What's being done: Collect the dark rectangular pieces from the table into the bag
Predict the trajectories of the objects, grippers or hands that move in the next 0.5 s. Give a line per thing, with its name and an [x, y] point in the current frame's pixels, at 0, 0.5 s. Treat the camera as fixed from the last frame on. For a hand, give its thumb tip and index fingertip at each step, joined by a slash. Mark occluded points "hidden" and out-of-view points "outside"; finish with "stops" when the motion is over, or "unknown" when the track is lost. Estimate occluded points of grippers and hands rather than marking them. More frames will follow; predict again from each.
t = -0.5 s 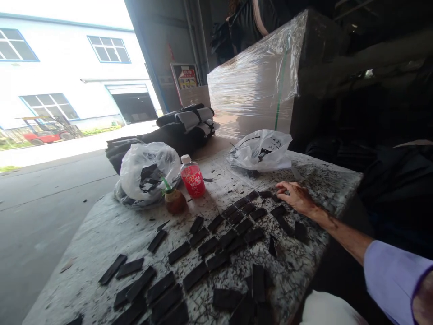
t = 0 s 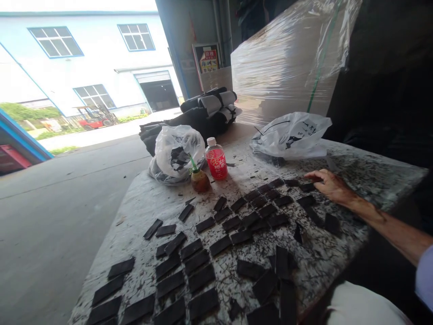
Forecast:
right hand: [306, 180]/[304, 179] [298, 218]/[296, 221]

